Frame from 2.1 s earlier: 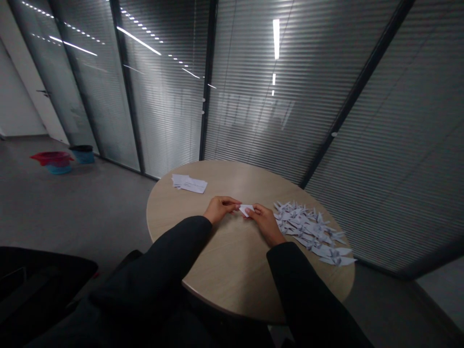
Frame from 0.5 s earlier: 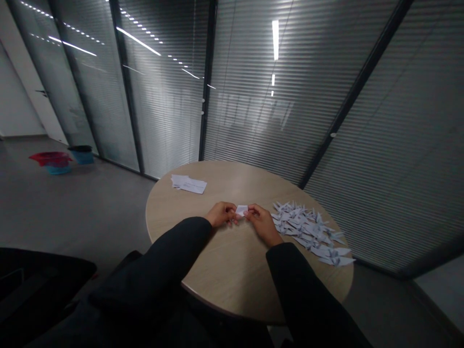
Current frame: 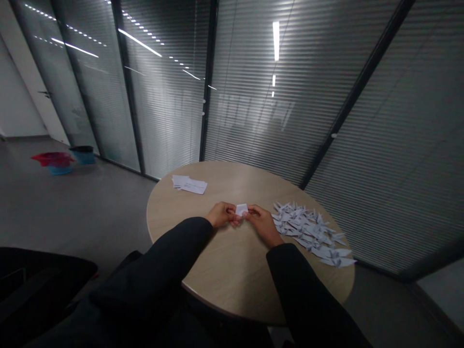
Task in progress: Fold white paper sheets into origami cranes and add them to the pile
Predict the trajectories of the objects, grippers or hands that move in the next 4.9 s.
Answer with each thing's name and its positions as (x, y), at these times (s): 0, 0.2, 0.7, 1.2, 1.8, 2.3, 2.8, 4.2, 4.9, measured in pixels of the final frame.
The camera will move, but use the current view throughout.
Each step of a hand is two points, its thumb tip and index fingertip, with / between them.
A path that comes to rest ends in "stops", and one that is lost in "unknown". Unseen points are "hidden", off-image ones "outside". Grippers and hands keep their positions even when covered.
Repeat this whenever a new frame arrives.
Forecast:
partly folded white paper crane: (242, 210) (244, 210) (245, 207) (241, 214) (241, 209) (237, 211) (234, 213) (236, 218) (240, 215)
left hand: (246, 221)/(240, 218) (247, 221)/(240, 220) (247, 216)/(240, 221) (244, 212)/(241, 213) (242, 207)/(238, 209) (242, 208)/(239, 211) (239, 202)/(235, 212) (238, 208)/(239, 214) (246, 221)/(244, 221)
right hand: (245, 213)/(244, 212) (245, 214)/(245, 211) (245, 211)/(245, 209) (243, 217)/(244, 207) (237, 217)/(237, 224) (236, 221)/(237, 227) (234, 223)/(237, 224) (240, 216)/(238, 216) (246, 208)/(246, 212)

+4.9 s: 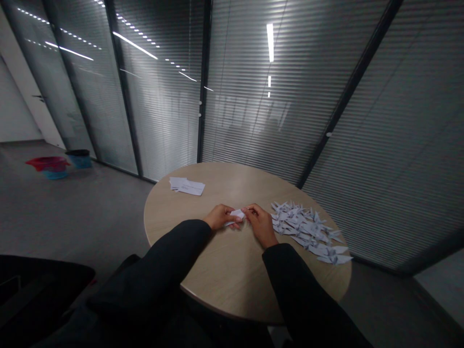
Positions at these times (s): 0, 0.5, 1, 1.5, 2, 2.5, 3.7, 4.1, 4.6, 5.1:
left hand: (243, 221)/(242, 221) (245, 218)/(243, 223) (239, 206)/(242, 210) (238, 205)/(243, 211) (239, 209)/(238, 210) (237, 205)/(234, 214) (243, 216)/(238, 215) (242, 215)/(239, 215) (244, 215)/(238, 216) (239, 208)/(237, 215)
right hand: (243, 208)/(244, 212) (244, 207)/(245, 212) (239, 211)/(239, 214) (241, 212)/(241, 215) (236, 215)/(238, 214) (233, 226)/(234, 214) (247, 206)/(245, 210) (246, 207)/(249, 203) (246, 206)/(245, 213) (241, 210)/(241, 212)

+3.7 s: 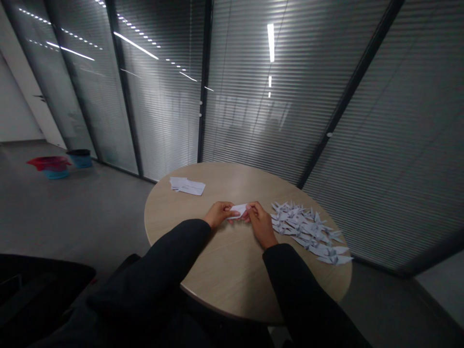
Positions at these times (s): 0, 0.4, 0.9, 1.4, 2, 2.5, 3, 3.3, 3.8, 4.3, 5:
partly folded white paper crane: (239, 211) (239, 211) (239, 213) (236, 214) (235, 212) (234, 217) (239, 210) (238, 211) (234, 224) stops
left hand: (243, 216)/(238, 215) (243, 214)/(239, 215) (244, 215)/(239, 216) (239, 208)/(237, 215) (241, 213)/(236, 214) (239, 220)/(237, 209) (238, 214)/(233, 201) (236, 213)/(231, 200) (233, 222)/(233, 213) unknown
right hand: (247, 206)/(246, 209) (246, 207)/(249, 203) (247, 206)/(245, 213) (242, 210)/(241, 212) (241, 212)/(242, 213) (238, 214)/(238, 217) (244, 209)/(243, 213) (244, 211)/(243, 214) (240, 222)/(241, 224) (242, 230)/(228, 214) (238, 229)/(228, 218)

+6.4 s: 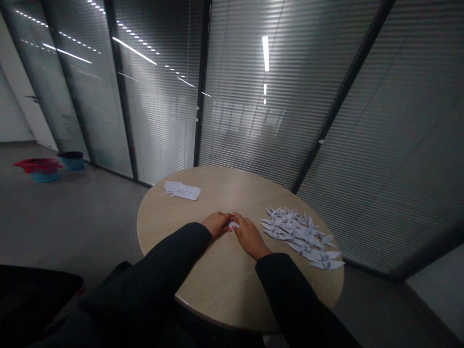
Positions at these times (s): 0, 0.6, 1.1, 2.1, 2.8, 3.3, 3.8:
partly folded white paper crane: (233, 224) (231, 223) (229, 219) (228, 219) (229, 216) stops
left hand: (231, 231)/(234, 219) (228, 222)/(232, 209) (233, 217)/(232, 218) (231, 215)/(229, 217) (232, 216)/(231, 216) stops
right hand: (235, 227)/(232, 214) (235, 219)/(236, 210) (234, 215)/(233, 214) (229, 223)/(228, 219) (230, 221)/(229, 219) (230, 219)/(230, 218) (233, 217)/(233, 217)

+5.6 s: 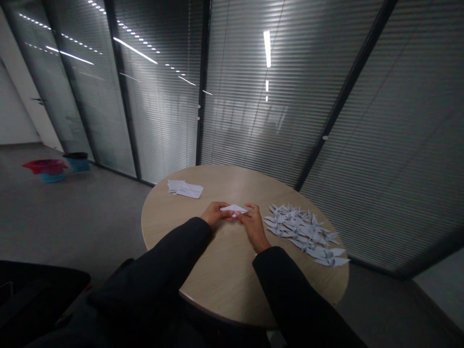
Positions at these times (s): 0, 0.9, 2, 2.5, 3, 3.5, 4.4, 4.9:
right hand: (238, 212)/(245, 205) (237, 214)/(246, 203) (237, 215)/(239, 207) (239, 213)/(235, 206) (238, 212)/(235, 209) (240, 212)/(236, 213) (244, 213)/(235, 206) (240, 210)/(239, 211)

